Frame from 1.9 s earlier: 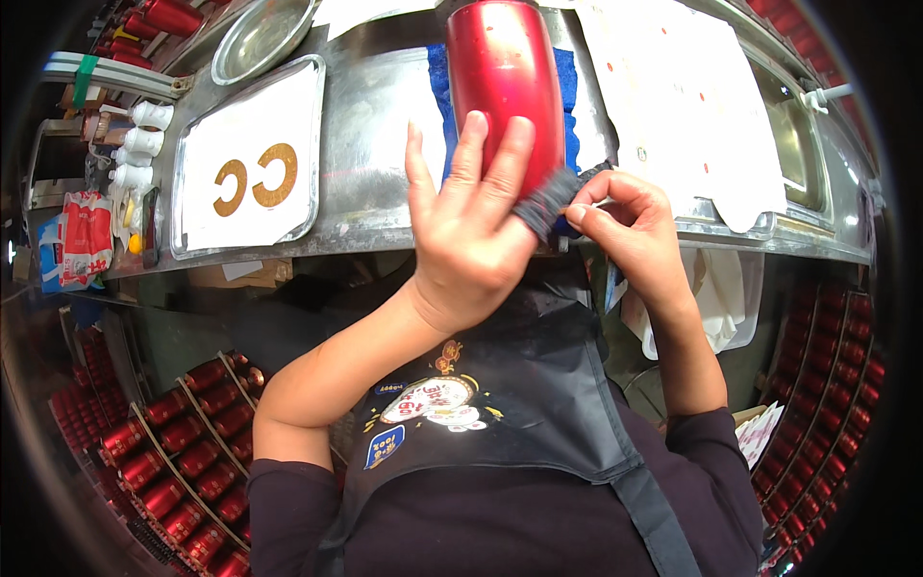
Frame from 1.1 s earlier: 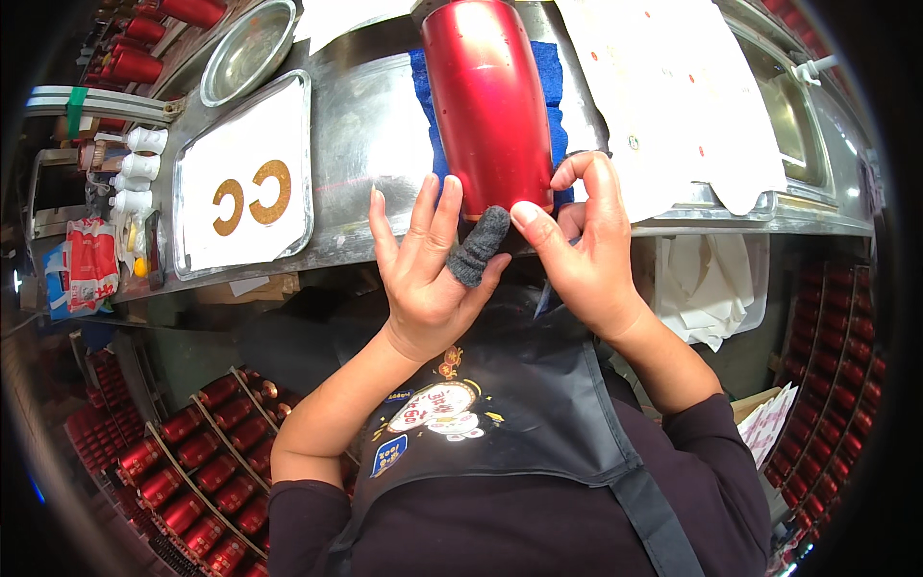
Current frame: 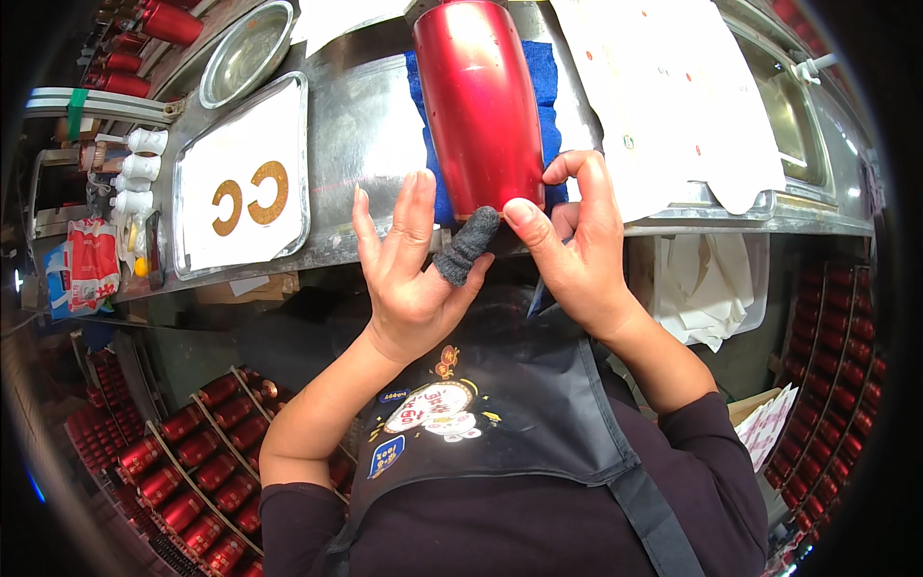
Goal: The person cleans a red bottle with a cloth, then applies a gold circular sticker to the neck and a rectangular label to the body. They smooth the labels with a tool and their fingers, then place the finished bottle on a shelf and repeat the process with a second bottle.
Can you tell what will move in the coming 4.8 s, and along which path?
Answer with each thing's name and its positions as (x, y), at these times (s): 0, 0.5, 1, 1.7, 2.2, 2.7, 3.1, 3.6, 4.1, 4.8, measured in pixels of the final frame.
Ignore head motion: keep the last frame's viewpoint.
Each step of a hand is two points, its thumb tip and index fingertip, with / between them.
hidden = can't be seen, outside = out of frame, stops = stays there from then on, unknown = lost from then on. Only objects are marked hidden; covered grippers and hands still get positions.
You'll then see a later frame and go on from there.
left hand: (469, 257)/(468, 214) (471, 255)/(473, 212) (474, 256)/(472, 220) (471, 255)/(471, 220) (486, 248)/(488, 223) (472, 248)/(476, 201) (503, 208)/(519, 167) (489, 216)/(448, 137) (506, 206)/(459, 122) (482, 208)/(451, 118)
right hand: (514, 202)/(545, 181) (530, 202)/(546, 178) (530, 200)/(546, 179) (527, 199)/(545, 177) (544, 196)/(549, 177) (549, 239)/(541, 227) (563, 249)/(550, 245) (564, 250)/(549, 241) (563, 253)/(548, 241) (507, 251)/(497, 233)

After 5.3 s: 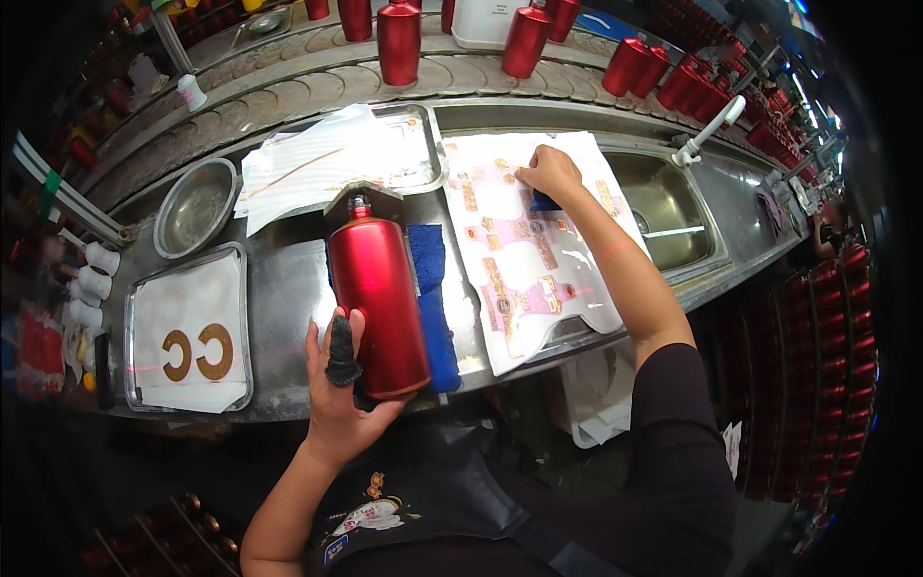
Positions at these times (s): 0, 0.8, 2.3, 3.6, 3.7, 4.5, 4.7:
blue scraper card: (544, 201) (549, 196) (561, 187) (556, 200) (559, 199) (563, 184) (560, 193)
right hand: (519, 175)/(536, 169) (515, 173)/(517, 155) (523, 158)/(526, 160) (527, 176)/(531, 172) (528, 173)/(531, 173) (538, 152)/(539, 153) (535, 162)/(538, 161)

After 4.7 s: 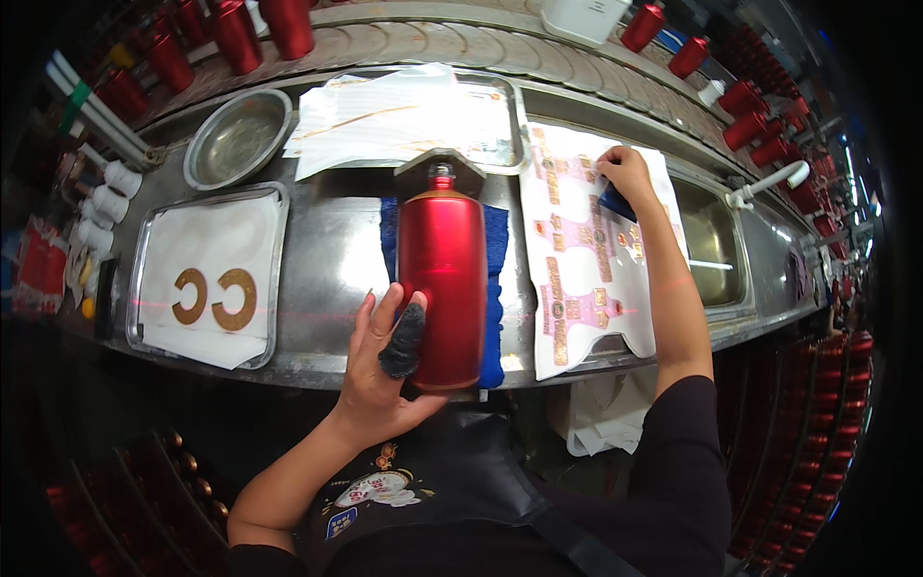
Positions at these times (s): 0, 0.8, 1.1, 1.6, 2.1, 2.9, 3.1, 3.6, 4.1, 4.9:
clear label decal with gold print: (564, 169) (576, 207) (550, 309) (451, 267) (451, 273) (450, 279) (454, 275) (453, 284) stops
blue scraper card: (617, 202) (706, 244) (638, 236) (545, 228) (551, 375) (566, 369) (555, 365) hidden hidden hidden
left hand: (448, 387)/(424, 301) (420, 263)/(387, 179) (468, 331)/(445, 253) (415, 327)/(392, 277) (411, 332)/(385, 272) (397, 333)/(379, 279) (397, 331)/(379, 279) (449, 344)/(453, 280) (450, 330)/(444, 249) (452, 328)/(443, 248)
right hand: (600, 165)/(602, 165) (631, 144)/(631, 137) (603, 244)/(601, 222) (458, 194)/(459, 180) (493, 320)/(498, 310) (504, 324)/(502, 330) (499, 314)/(496, 319) (462, 343)/(458, 268) (457, 335)/(458, 250) (455, 317)/(458, 221)

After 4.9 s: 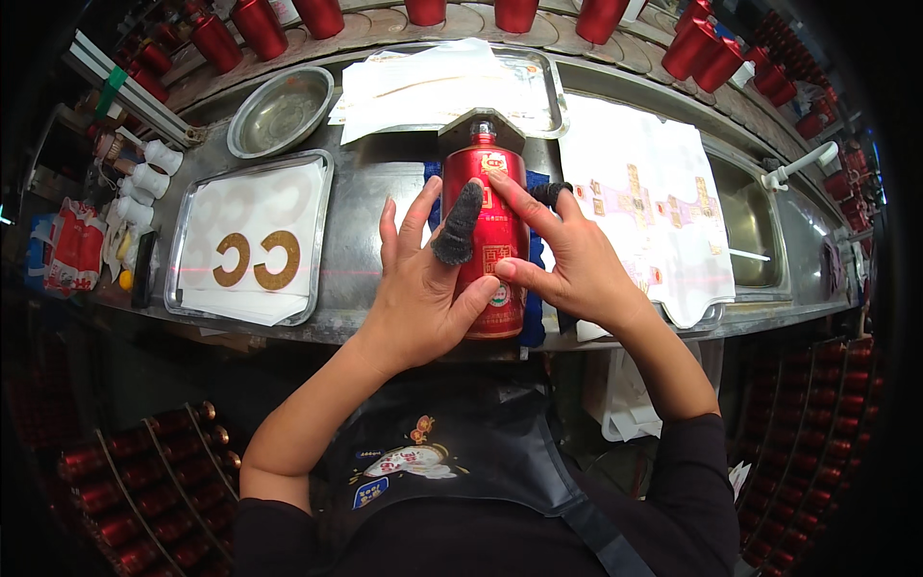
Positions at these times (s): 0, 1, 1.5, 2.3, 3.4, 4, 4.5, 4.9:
left hand: (495, 280)/(488, 199) (456, 275)/(410, 188) (454, 281)/(408, 194) (487, 286)/(464, 195) (491, 299)/(473, 206) stops
right hand: (498, 270)/(501, 178) (503, 307)/(516, 203) (527, 273)/(532, 190) (498, 268)/(505, 180) (502, 292)/(507, 198) (501, 279)/(507, 181) (501, 283)/(498, 197) (501, 274)/(507, 178)

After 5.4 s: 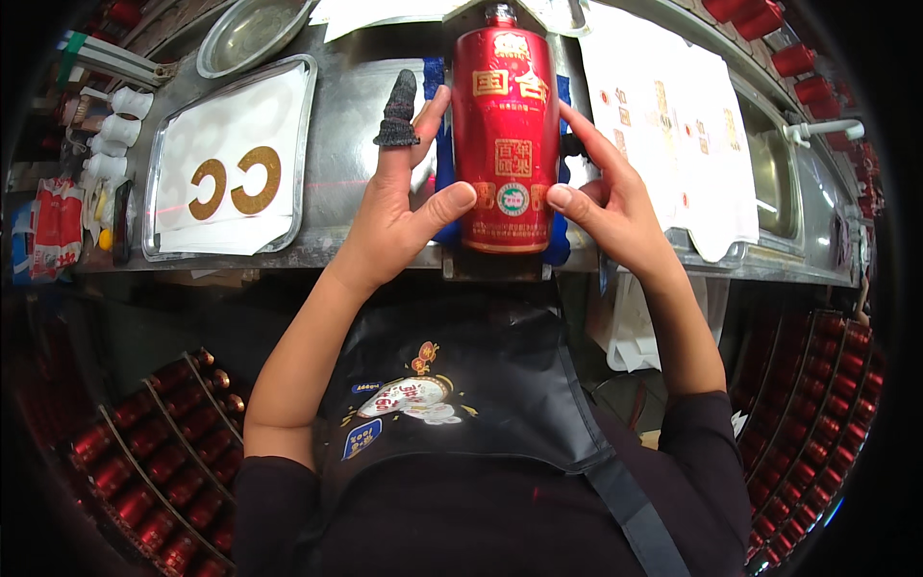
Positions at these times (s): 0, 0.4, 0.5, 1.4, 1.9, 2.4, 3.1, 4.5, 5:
clear label decal with gold print: (512, 143) (512, 143) (511, 143) (517, 147) (525, 153) (532, 148) (520, 119) (484, 145) (513, 145)
blue scraper card: hidden hidden hidden (621, 175) (508, 104) (582, 62) (476, 178) (579, 298) (586, 235)
left hand: (476, 193)/(431, 92) (478, 200)/(432, 94) (482, 205)/(432, 96) (501, 229)/(434, 118) (510, 233)/(444, 119) (519, 176)/(502, 134) (424, 180)/(418, 130) (503, 255)/(448, 125) (506, 243)/(456, 129)
right hand: (550, 192)/(559, 112) (546, 198)/(560, 110) (545, 198)/(559, 107) (611, 164)/(626, 119) (521, 110)/(475, 75) (571, 49)/(580, 22) (504, 205)/(456, 201) (583, 247)/(573, 202) (583, 222)/(594, 203)

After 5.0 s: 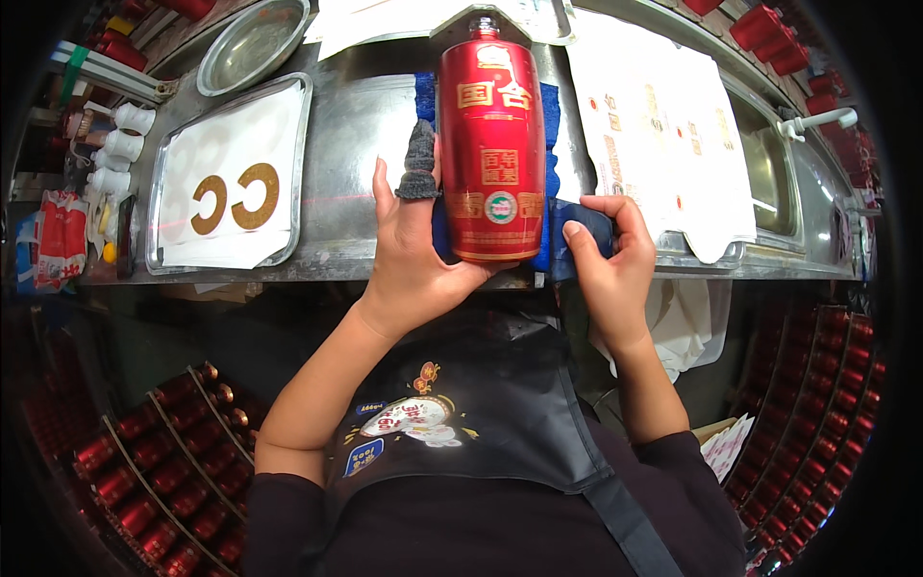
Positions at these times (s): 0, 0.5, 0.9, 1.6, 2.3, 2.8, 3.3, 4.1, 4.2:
clear label decal with gold print: (498, 153) (468, 153) (527, 153) (524, 181) (528, 191) (522, 149) (519, 157) (482, 158) (476, 161)
blue scraper card: (577, 238) (559, 231) (580, 206) (463, 280) (494, 282) (526, 200) (550, 48) (514, 137) (491, 270)
left hand: (497, 251)/(440, 140) (491, 249)/(432, 138) (503, 247)/(456, 141) (502, 237)/(433, 136) (501, 239)/(447, 136) (482, 248)/(434, 153) (510, 253)/(468, 147) (489, 261)/(446, 149) (487, 255)/(442, 141)
right hand: (573, 225)/(583, 206) (558, 220)/(574, 198) (566, 200)/(590, 170) (481, 276)/(439, 250) (514, 289)/(484, 277) (528, 193)/(537, 178) (536, 59)/(543, 40) (537, 151)/(526, 136) (520, 249)/(509, 250)

